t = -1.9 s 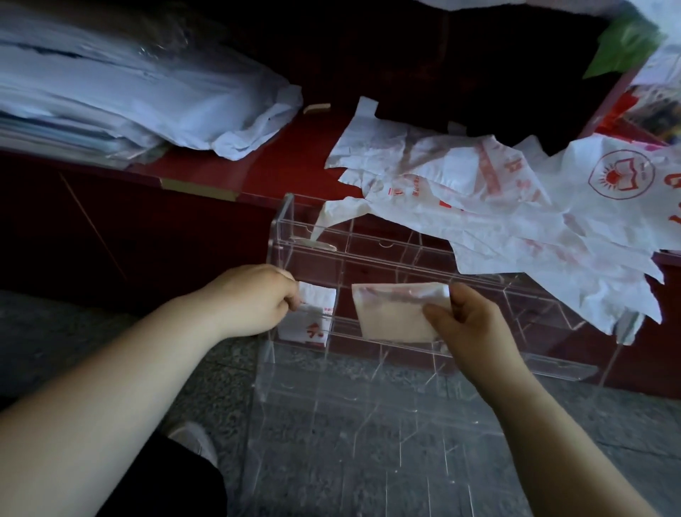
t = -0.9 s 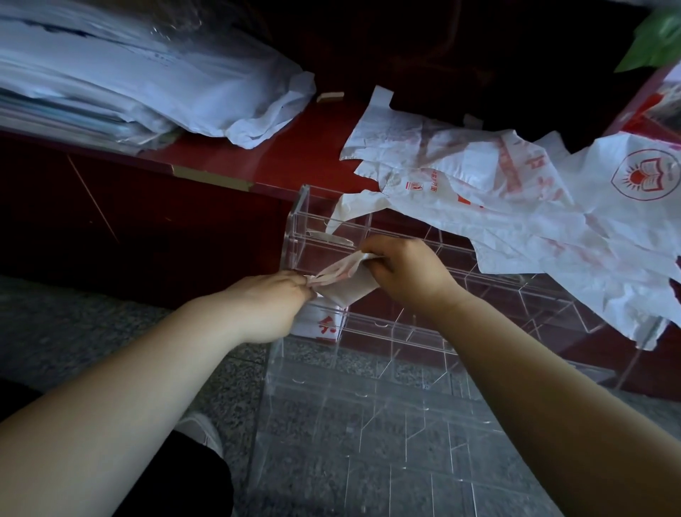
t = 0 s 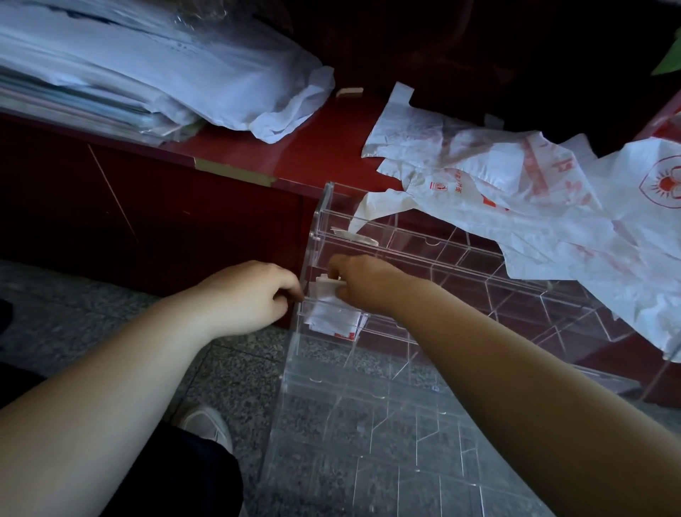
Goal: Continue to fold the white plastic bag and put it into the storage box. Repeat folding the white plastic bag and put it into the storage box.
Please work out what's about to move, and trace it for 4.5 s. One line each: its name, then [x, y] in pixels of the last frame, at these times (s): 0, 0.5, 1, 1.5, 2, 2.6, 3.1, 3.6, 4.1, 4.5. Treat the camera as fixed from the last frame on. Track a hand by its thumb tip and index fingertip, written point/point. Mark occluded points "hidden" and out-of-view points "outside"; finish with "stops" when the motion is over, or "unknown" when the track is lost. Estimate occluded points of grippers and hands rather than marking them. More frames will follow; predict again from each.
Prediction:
small folded white plastic bag: [332, 306] [330, 311] [338, 321] stops
white plastic bag with red print: [524, 198] [524, 198] [524, 198] [524, 198] [532, 199] [522, 196] [499, 215] [492, 218] [500, 219] [496, 213]
left hand: [287, 296]/[309, 301] [296, 289]/[316, 289] [301, 289]/[315, 289] [362, 239]/[367, 234] [382, 284]/[370, 233] [385, 259]/[369, 218] [413, 288]/[403, 228] [411, 242]/[409, 243] [451, 241]/[427, 255] [495, 265]/[527, 219]
right hand: [339, 282]/[327, 275] [329, 289]/[321, 283] [338, 277]/[331, 261] [449, 285]/[441, 275] [470, 212]/[477, 175] [468, 190]/[460, 197] [456, 273]/[453, 256] [521, 298]/[535, 267] [513, 327]/[549, 284] [566, 267]/[546, 264]

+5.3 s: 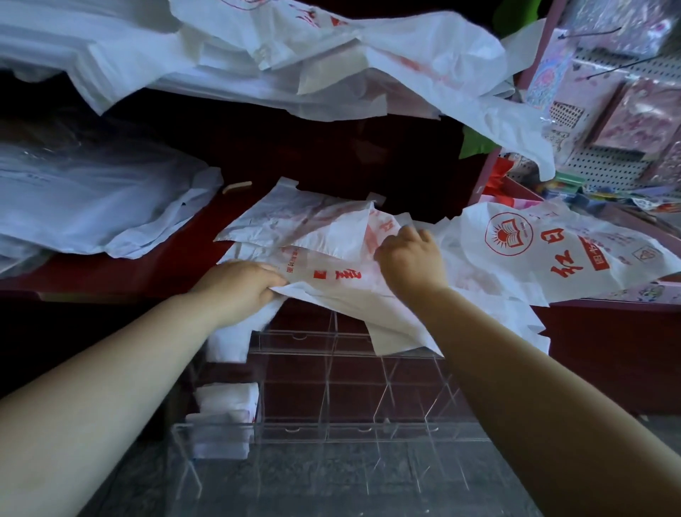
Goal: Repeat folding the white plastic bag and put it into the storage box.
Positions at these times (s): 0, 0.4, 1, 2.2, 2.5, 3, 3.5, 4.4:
white plastic bag with red print: [356, 272] [375, 295] [359, 393] [298, 460] [298, 457] [325, 498] [266, 464] outside
left hand: [282, 279]/[294, 273] [254, 306]/[268, 266] [289, 383]/[291, 402] [205, 352]/[209, 369] [188, 341]/[197, 354] [296, 423]/[274, 450] [188, 347]/[203, 354] outside/[236, 515]
right hand: [395, 252]/[377, 251] [456, 313]/[444, 309] [349, 496]/[341, 491] [410, 360]/[412, 377] [405, 377]/[408, 400] [389, 386]/[384, 394] [370, 488]/[368, 501] [418, 426]/[414, 440]

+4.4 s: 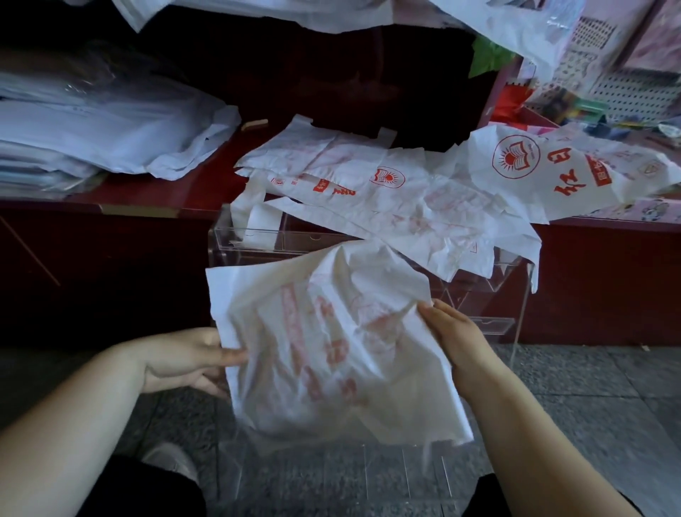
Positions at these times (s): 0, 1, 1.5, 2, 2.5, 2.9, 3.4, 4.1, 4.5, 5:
white plastic bag with red print: [335, 346] [305, 353] [302, 328] [305, 381] [319, 365] [338, 351] [295, 345] [309, 344] [303, 329] [280, 332]
left hand: [259, 369]/[270, 358] [231, 320]/[189, 338] [212, 281]/[204, 306] [264, 299]/[300, 296] [306, 280]/[326, 225] [261, 269]/[269, 281] [280, 279]/[276, 259] [278, 262]/[283, 287] [256, 259]/[273, 261] [266, 259]/[273, 258]
right hand: [413, 305]/[409, 313] [444, 330]/[441, 339] [431, 336]/[425, 361] [348, 282]/[335, 285] [326, 298]/[336, 317] [356, 280]/[362, 291] [332, 254]/[329, 264] [321, 262]/[346, 275] [340, 248]/[342, 263] [320, 276]/[314, 268]

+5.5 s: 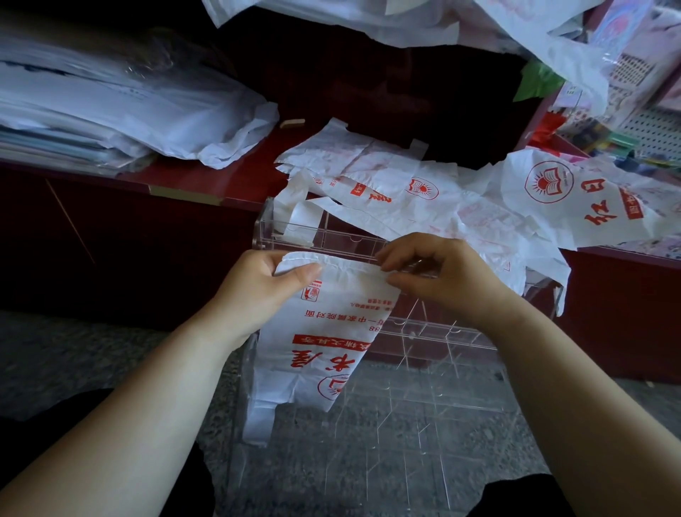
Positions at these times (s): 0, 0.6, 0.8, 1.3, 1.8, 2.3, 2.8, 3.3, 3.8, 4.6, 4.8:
white plastic bag with red print: [322, 333] [337, 330] [337, 332] [324, 322] [345, 317] [334, 295] [344, 324] [350, 283] [354, 301] [363, 288] [361, 306]
left hand: [321, 260]/[329, 260] [317, 254]/[335, 262] [315, 258]/[331, 262] [287, 232]/[305, 241] [316, 259]/[328, 256] [254, 228]/[274, 213] [295, 277]/[294, 267] [275, 252]/[286, 250] [296, 291]/[295, 284] [243, 251]/[264, 252] [254, 222]/[259, 274]
right hand: [380, 279]/[382, 273] [381, 266]/[389, 242] [397, 247]/[394, 263] [361, 312]/[354, 328] [359, 326]/[357, 316] [395, 337]/[398, 347] [423, 340]/[427, 344] [428, 336]/[399, 313] [436, 309]/[433, 316] [466, 305]/[459, 312] [453, 296]/[456, 324]

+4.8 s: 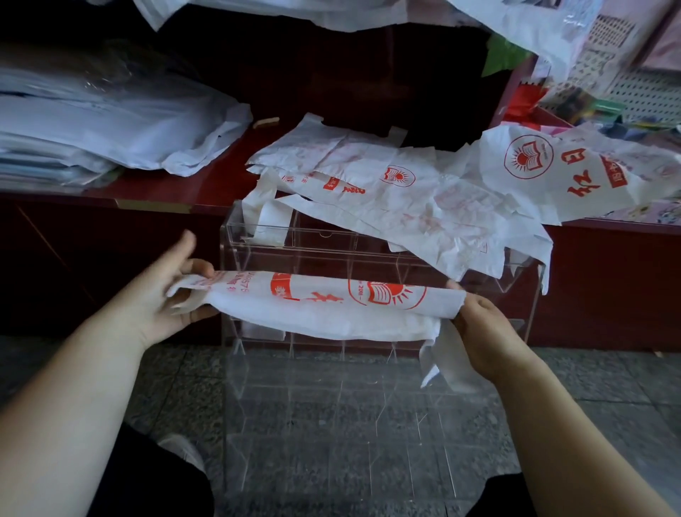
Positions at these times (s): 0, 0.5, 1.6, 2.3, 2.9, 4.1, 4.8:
white plastic bag with red print: [325, 303] [313, 315] [346, 362] [325, 328] [264, 295] [316, 281] [303, 267]
left hand: [202, 227]/[213, 280] [230, 271]/[233, 239] [332, 282]/[344, 296] [337, 300]/[349, 298] [245, 230]/[254, 231] [315, 295]/[323, 294] [329, 326]/[333, 322]
right hand: [424, 284]/[426, 312] [399, 344]/[388, 324] [324, 326]/[324, 324] [313, 364]/[313, 364] [344, 382]/[327, 361] [324, 397]/[319, 395] [338, 336]/[332, 340]

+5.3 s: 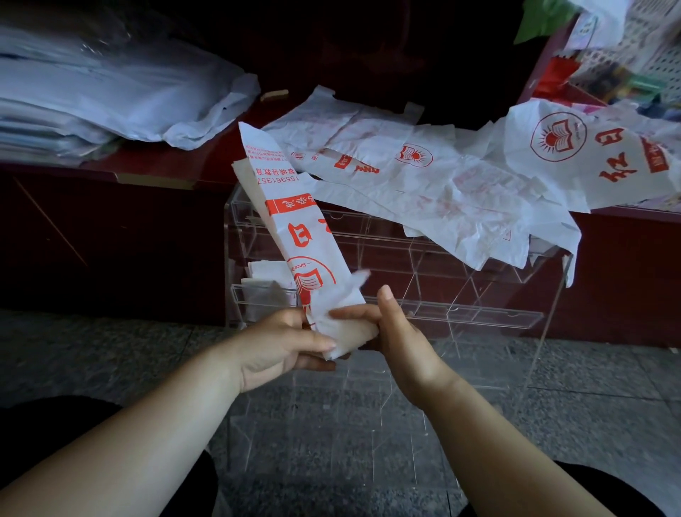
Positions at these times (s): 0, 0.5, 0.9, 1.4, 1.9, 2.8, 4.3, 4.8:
white plastic bag with red print: [301, 243] [308, 264] [321, 272] [318, 267] [320, 269] [337, 257] [365, 363] [369, 362]
left hand: [348, 356]/[354, 327] [332, 303]/[343, 299] [341, 314]/[351, 303] [336, 311]/[341, 308] [329, 309]/[344, 302] [321, 290]/[346, 275] [367, 341]/[372, 347] [368, 346]/[369, 355]
right hand: [371, 283]/[321, 321] [342, 329]/[329, 317] [353, 312]/[350, 314] [375, 311]/[347, 294] [335, 331]/[328, 310] [350, 311]/[365, 334] [391, 281]/[394, 289] [419, 262]/[409, 274]

